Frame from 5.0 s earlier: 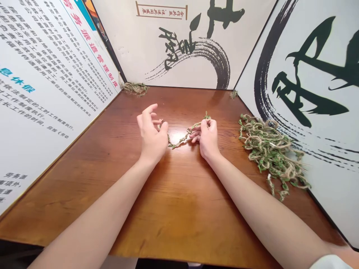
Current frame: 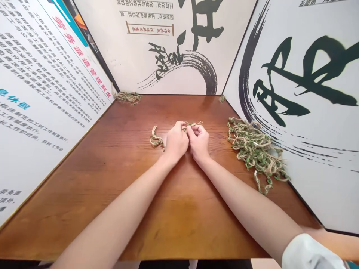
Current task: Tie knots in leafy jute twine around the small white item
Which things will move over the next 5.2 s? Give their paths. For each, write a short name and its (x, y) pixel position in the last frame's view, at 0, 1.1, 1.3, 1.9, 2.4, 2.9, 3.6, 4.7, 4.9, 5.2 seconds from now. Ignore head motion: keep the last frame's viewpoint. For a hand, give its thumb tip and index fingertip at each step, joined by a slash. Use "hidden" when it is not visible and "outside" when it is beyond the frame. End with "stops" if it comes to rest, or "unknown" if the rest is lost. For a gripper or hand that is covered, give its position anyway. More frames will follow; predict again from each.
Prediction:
leafy jute twine strand: (183, 129) (182, 138) (183, 138) (184, 136) (182, 132) (186, 134) (187, 134) (186, 135) (184, 136) (187, 140)
left hand: (181, 129)/(185, 126) (180, 136)/(184, 134) (179, 139)/(185, 136) (187, 138)/(187, 146) (181, 131)/(183, 136) (188, 136)/(189, 139) (190, 138)/(188, 140) (188, 135)/(186, 136) (186, 134)/(183, 136) (187, 140)/(185, 140)
right hand: (187, 126)/(190, 130) (185, 139)/(179, 131) (186, 141)/(182, 133) (190, 136)/(187, 137) (188, 136)/(190, 137) (187, 139)/(185, 136) (189, 139)/(187, 132) (193, 139)/(188, 134) (186, 143)/(184, 130) (186, 145)/(184, 137)

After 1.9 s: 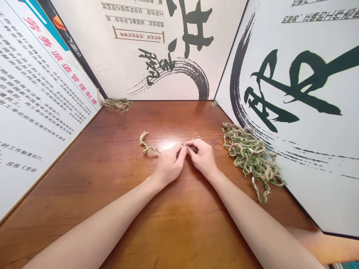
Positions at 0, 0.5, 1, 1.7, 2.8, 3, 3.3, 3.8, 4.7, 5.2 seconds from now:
leafy jute twine strand: (181, 146) (178, 142) (183, 144) (184, 144) (182, 145) (181, 146) (184, 150) stops
left hand: (184, 148)/(184, 156) (178, 142)/(180, 146) (185, 147)/(186, 149) (187, 148)/(185, 150) (185, 146)/(183, 146) (183, 145)/(180, 146) (184, 151)/(182, 150) (189, 152)/(185, 149) (190, 147)/(182, 151) (189, 149)/(183, 151)
right hand: (187, 146)/(184, 147) (185, 146)/(187, 147) (184, 150)/(181, 146) (186, 149)/(183, 141) (190, 149)/(184, 143) (183, 154)/(180, 139) (183, 156)/(181, 147) (183, 153)/(188, 151) (190, 149)/(188, 149) (187, 153)/(187, 144)

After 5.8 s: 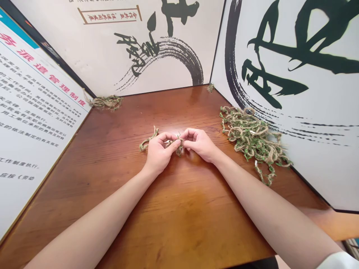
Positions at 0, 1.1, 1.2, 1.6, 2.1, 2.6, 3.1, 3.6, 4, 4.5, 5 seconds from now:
leafy jute twine strand: (179, 143) (179, 141) (180, 142) (180, 141) (179, 140) (178, 143) (177, 141) (178, 140) (177, 140) (173, 137) (178, 137)
left hand: (182, 141)/(177, 141) (179, 139)/(175, 140) (180, 140)/(175, 140) (180, 140)/(175, 141) (178, 140)/(173, 140) (179, 140)/(173, 140) (178, 140)/(173, 139) (178, 138)/(173, 139) (177, 137)/(172, 137) (173, 134)/(166, 135) (181, 137)/(174, 137)
right hand: (179, 145)/(181, 140) (180, 139)/(181, 137) (181, 139)/(181, 138) (187, 136)/(189, 137) (183, 136)/(182, 138) (191, 137)/(183, 130) (183, 137)/(177, 136) (200, 131)/(200, 121) (194, 128)/(194, 118) (175, 139)/(174, 149) (178, 132)/(181, 134)

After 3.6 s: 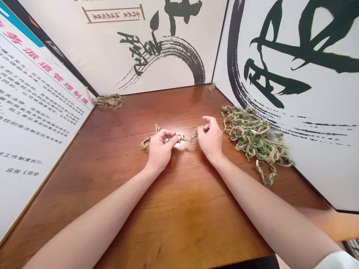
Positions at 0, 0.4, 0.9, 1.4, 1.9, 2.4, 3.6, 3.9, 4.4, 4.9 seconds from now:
left hand: (179, 136)/(175, 137) (178, 135)/(173, 136) (175, 132)/(168, 134) (183, 135)/(176, 135) (183, 136)/(177, 135) (182, 137)/(177, 135) (179, 140)/(176, 137) (179, 139)/(176, 137) (182, 138)/(186, 137) (179, 136)/(181, 140)
right hand: (201, 129)/(202, 119) (196, 127)/(196, 117) (177, 137)/(176, 147) (180, 130)/(182, 133) (183, 125)/(185, 129) (189, 124)/(189, 129) (194, 124)/(191, 130) (194, 124)/(192, 128) (180, 131)/(182, 137) (187, 132)/(184, 123)

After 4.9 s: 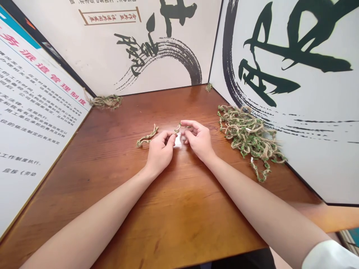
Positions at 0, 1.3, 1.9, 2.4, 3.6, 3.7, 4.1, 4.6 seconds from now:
leafy jute twine strand: (176, 132) (174, 130) (174, 132) (174, 130) (175, 139) (175, 139) (175, 138) (175, 140)
left hand: (175, 135)/(177, 140) (176, 136)/(177, 134) (178, 135)/(168, 133) (175, 132)/(173, 134) (178, 137)/(175, 136) stops
right hand: (183, 131)/(180, 123) (175, 135)/(173, 134) (175, 134)/(174, 134) (175, 136)/(180, 129) (171, 142)/(176, 137) (173, 142)/(177, 135) (172, 140)/(176, 135) (176, 139)/(178, 137)

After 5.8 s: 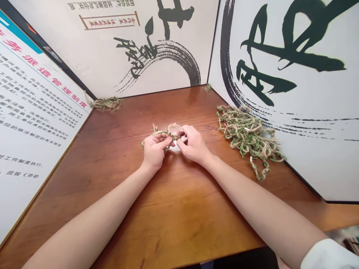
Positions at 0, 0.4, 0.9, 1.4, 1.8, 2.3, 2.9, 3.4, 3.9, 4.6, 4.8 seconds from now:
leafy jute twine strand: (172, 136) (171, 135) (171, 136) (171, 135) (174, 135) (172, 135) (174, 133) (176, 134) (178, 135) stops
left hand: (174, 138)/(171, 140) (175, 138)/(172, 141) (173, 138)/(170, 140) (172, 136)/(169, 138) (171, 135)/(168, 138) (170, 133)/(166, 135) (177, 136)/(173, 138) (179, 137)/(173, 136) (180, 138)/(173, 136) (181, 141)/(178, 140) (181, 141)/(178, 140)
right hand: (177, 139)/(179, 140) (176, 138)/(176, 135) (179, 140)/(177, 138) (175, 134)/(185, 136) (181, 130)/(186, 129) (175, 131)/(175, 141) (173, 133)/(173, 140) (178, 128)/(177, 130) (179, 126)/(179, 130) (184, 125)/(184, 129) (186, 125)/(185, 128)

